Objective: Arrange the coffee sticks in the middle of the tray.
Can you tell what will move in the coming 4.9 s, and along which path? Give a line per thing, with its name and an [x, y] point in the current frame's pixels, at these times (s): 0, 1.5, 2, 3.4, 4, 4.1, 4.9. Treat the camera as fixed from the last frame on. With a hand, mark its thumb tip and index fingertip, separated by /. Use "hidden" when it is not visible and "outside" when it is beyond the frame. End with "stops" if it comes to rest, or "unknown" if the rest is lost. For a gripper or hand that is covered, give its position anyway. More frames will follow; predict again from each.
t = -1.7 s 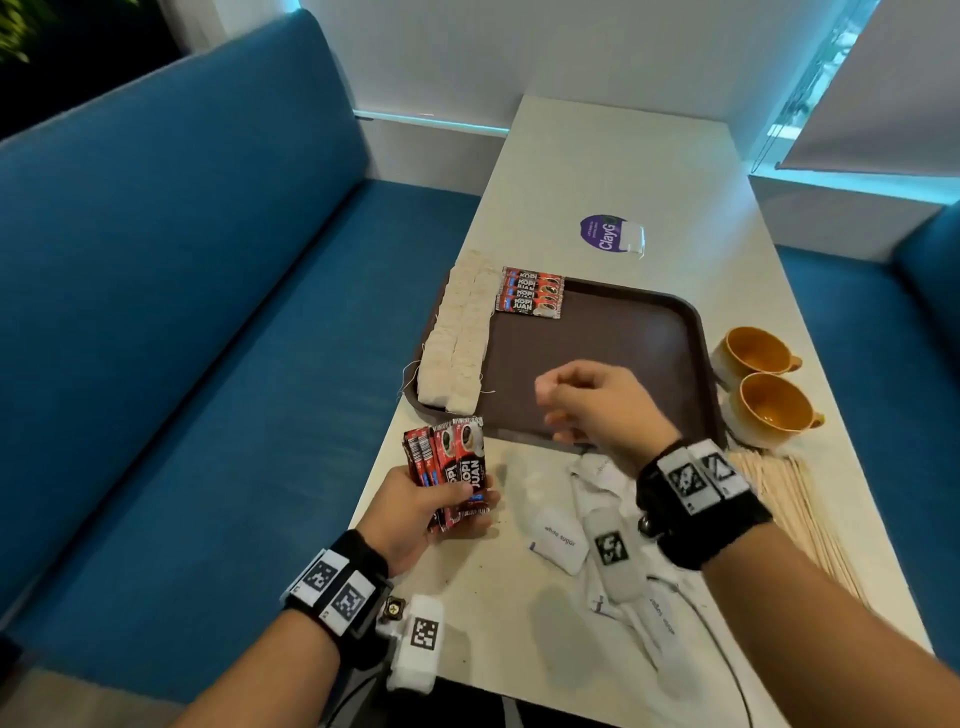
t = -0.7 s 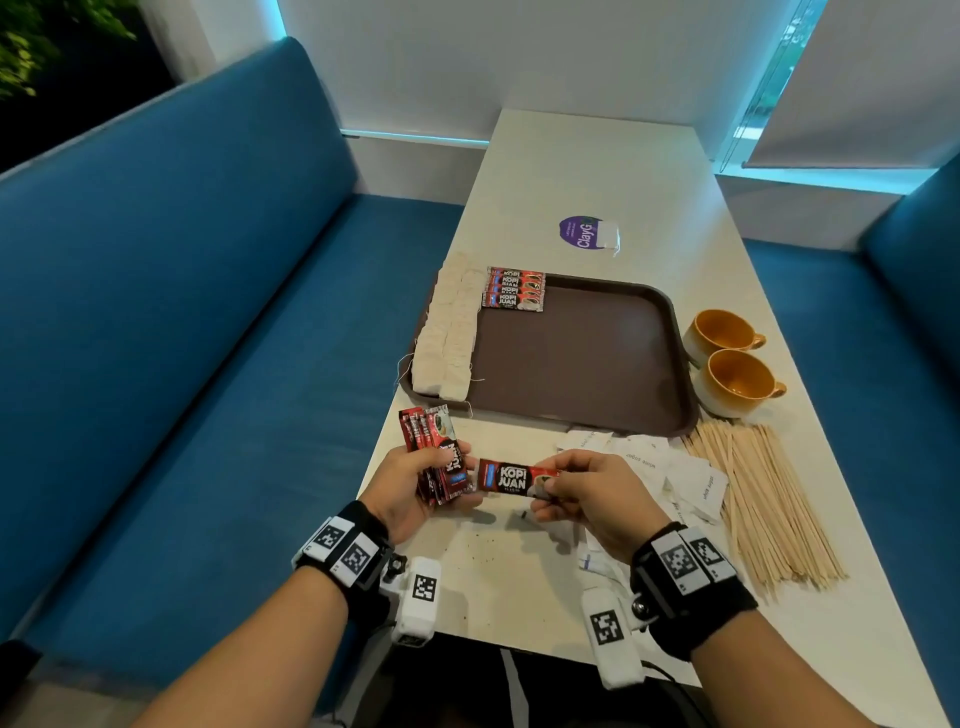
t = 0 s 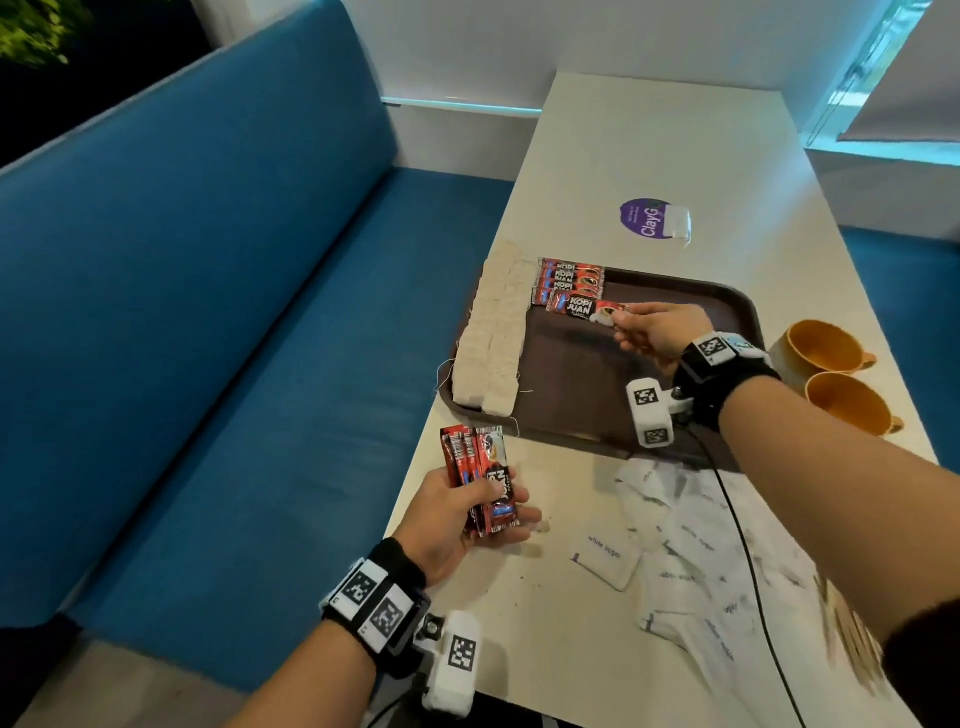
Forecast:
red Kopi Juan coffee stick: [582, 308] [560, 307] stops
red Kopi Juan coffee stick: hidden [499, 474] [535, 485] [600, 313] [562, 316] stops
right hand: [613, 318]/[617, 317] [580, 311]/[582, 305] [558, 472]/[571, 432] [631, 329]/[629, 318] [586, 324]/[595, 322] stops

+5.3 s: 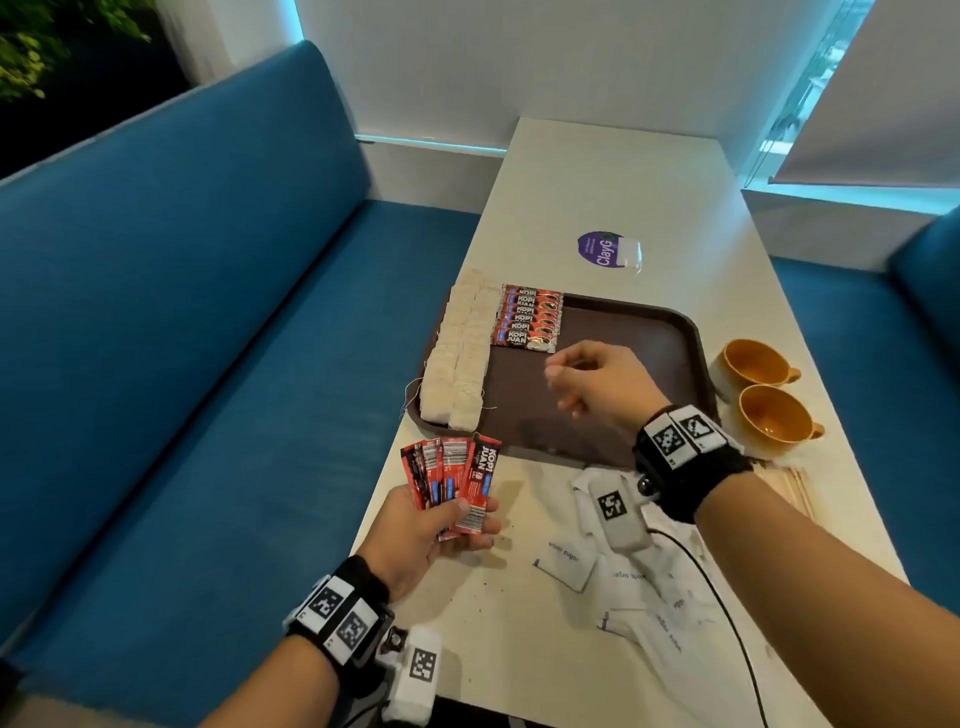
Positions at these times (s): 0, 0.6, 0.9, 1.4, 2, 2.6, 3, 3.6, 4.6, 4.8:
red Kopi Juan coffee stick: [478, 483] [525, 474] [507, 500] [516, 504] [513, 517] [499, 510] [516, 480] [540, 339] [524, 348] [524, 350]
left hand: [468, 503]/[479, 490] [466, 483]/[482, 492] [461, 480]/[482, 492] [486, 514]/[474, 500] [466, 483]/[481, 480] [479, 506]/[474, 503] [472, 490]/[478, 493] [463, 508]/[477, 484] [462, 512]/[478, 483] [468, 503]/[480, 490]
right hand: [551, 372]/[553, 371] [548, 492]/[540, 475] [542, 517]/[524, 509] [540, 519]/[550, 492] [521, 520]/[498, 486] [534, 521]/[531, 493] [555, 493]/[553, 479] [563, 351]/[568, 338] [544, 343]/[561, 334] [537, 356]/[542, 351]

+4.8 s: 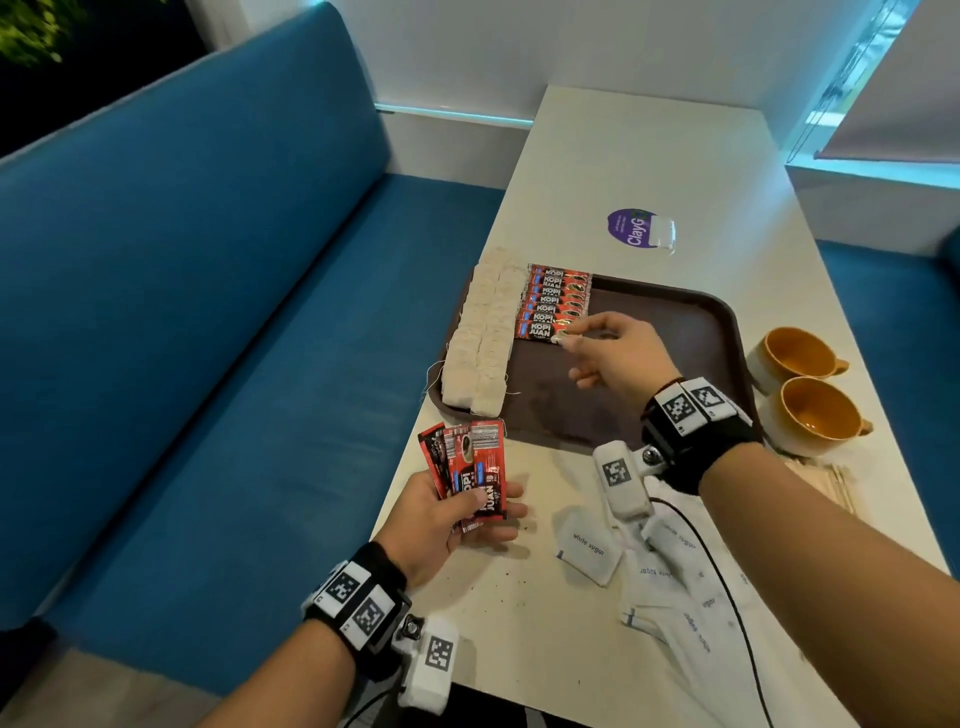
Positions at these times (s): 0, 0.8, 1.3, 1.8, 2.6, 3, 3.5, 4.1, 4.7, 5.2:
red Kopi Juan coffee stick: hidden [518, 489] [507, 504] [536, 477] [523, 487] [560, 400] [551, 342] stops
red Kopi Juan coffee stick: hidden hidden hidden hidden hidden hidden [477, 475] [478, 475] [504, 472] [530, 501]
left hand: [490, 491]/[504, 478] [480, 464]/[501, 481] [510, 518]/[501, 484] [493, 474]/[501, 475] [500, 494]/[503, 480] [490, 484]/[493, 469] [481, 504]/[500, 468] [484, 502]/[501, 467] [490, 491]/[503, 479] [500, 490]/[497, 484]
right hand: [566, 341]/[571, 335] [526, 499]/[541, 493] [546, 492]/[551, 495] [541, 477]/[540, 475] [563, 499]/[566, 478] [601, 412]/[600, 409] [576, 348]/[584, 345] [569, 348]/[583, 349] [555, 377]/[561, 379] [568, 494]/[568, 492]

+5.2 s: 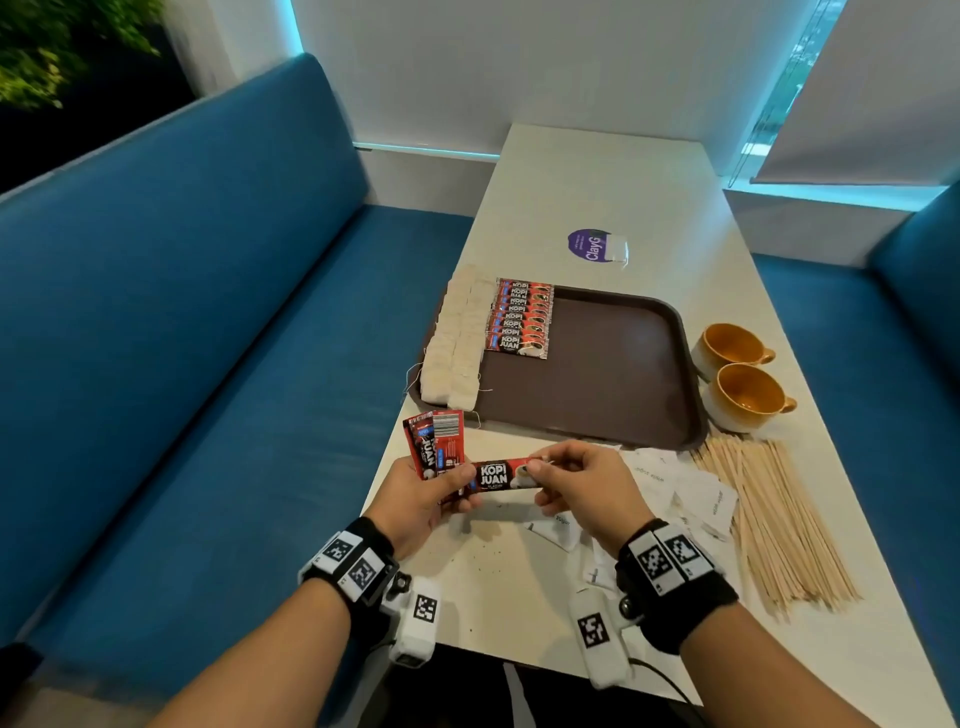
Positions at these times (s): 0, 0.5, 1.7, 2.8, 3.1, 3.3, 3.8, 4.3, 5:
red Kopi Juan coffee stick: [499, 474] [504, 478] [515, 354] stops
red Kopi Juan coffee stick: hidden hidden [452, 451] [475, 446] [507, 451] [517, 454] [499, 474] [498, 459] [501, 467]
red Kopi Juan coffee stick: hidden hidden hidden [451, 437] [449, 443] [448, 455] [441, 447] [436, 449] [431, 448]
left hand: [473, 468]/[471, 465] [469, 476]/[461, 463] [464, 468]/[475, 462] [470, 474]/[478, 462] [475, 466]/[480, 462] [458, 448]/[477, 459] [471, 473]/[470, 466] stops
right hand: [533, 469]/[533, 468] [543, 491]/[540, 477] [538, 361]/[542, 349] [492, 421]/[500, 413] [484, 466]/[495, 461] [501, 472]/[500, 449] [502, 511]/[490, 457] [535, 445]/[528, 448] [537, 459]/[539, 452]

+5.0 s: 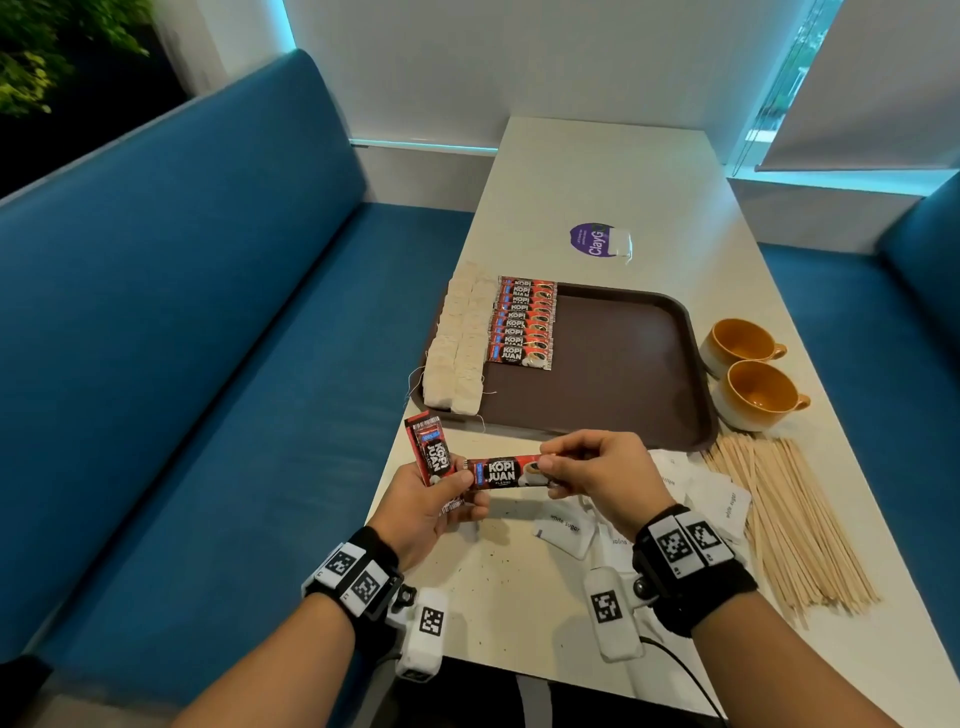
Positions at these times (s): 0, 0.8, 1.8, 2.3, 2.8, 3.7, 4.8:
bunch of red coffee sticks: [430, 450] [446, 450] [453, 455] hidden hidden hidden hidden
red Kopi Juan coffee stick: [507, 473] [519, 366] stops
red Kopi Juan coffee stick: [435, 455] [466, 450] [483, 448] [518, 466] [566, 467] [594, 452] [536, 384]
red Kopi Juan coffee stick: hidden [426, 445] [428, 449] [433, 447] [459, 465] [483, 435] [440, 434]
left hand: [472, 476]/[468, 468] [462, 467]/[482, 468] [471, 472]/[479, 461] [473, 466]/[468, 459] [457, 495]/[472, 477] [480, 463]/[481, 447] [443, 468]/[438, 467]
right hand: [544, 464]/[545, 457] [542, 366]/[545, 360] [517, 377]/[525, 375] [505, 482]/[517, 470] [558, 477]/[574, 449] [590, 459]/[592, 443] [563, 393]/[565, 382]

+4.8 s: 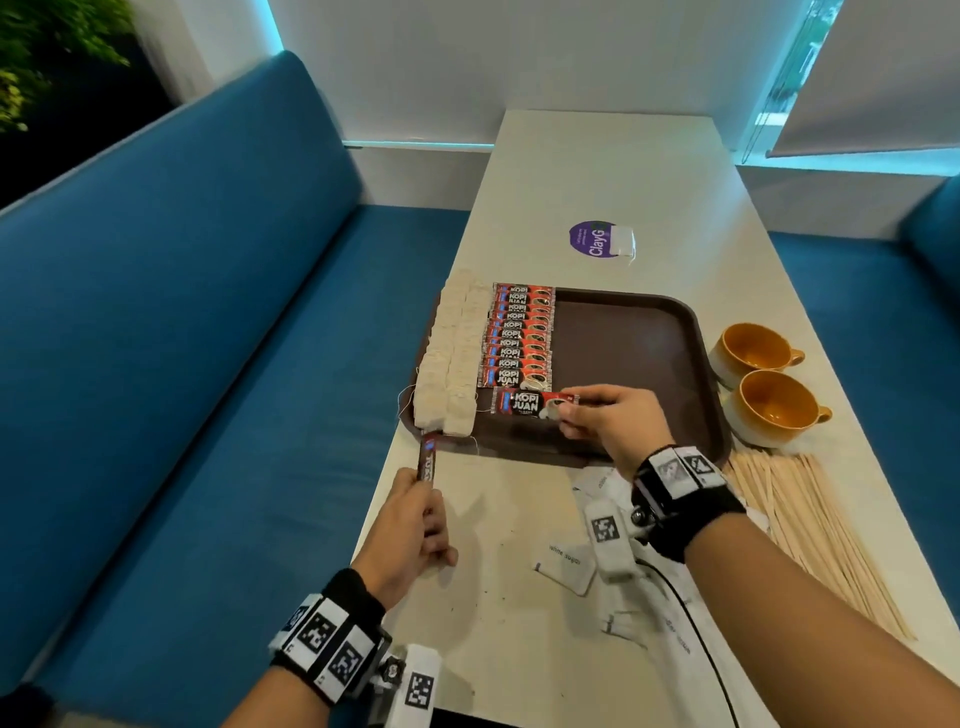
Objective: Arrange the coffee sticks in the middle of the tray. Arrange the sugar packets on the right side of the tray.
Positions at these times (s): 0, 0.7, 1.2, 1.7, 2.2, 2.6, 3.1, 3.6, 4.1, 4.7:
red Kopi Juan coffee stick: [531, 402] [513, 390] stops
red Kopi Juan coffee stick: [427, 462] [429, 467] [446, 459] [477, 459] [546, 383] [513, 405] stops
pile of white sugar packets: [630, 570] [630, 570] [630, 570] [630, 570] [630, 570] [630, 570] [630, 570] [630, 570] [630, 570] [702, 577]
left hand: [432, 498]/[425, 499] [430, 505]/[433, 506] [450, 485]/[453, 485] [496, 494]/[484, 486] [513, 457]/[499, 432] [532, 479]/[507, 418] [528, 471]/[498, 419] [526, 475]/[495, 420] [523, 472]/[493, 417] [610, 522]/[608, 466]
right hand: [559, 412]/[561, 400] [531, 392]/[550, 386] [538, 382]/[544, 387] [509, 504]/[506, 493] [578, 400]/[575, 399] [545, 399]/[550, 403] [539, 405]/[555, 402] [547, 398]/[552, 395] [554, 400]/[553, 395] [710, 467]/[708, 454]

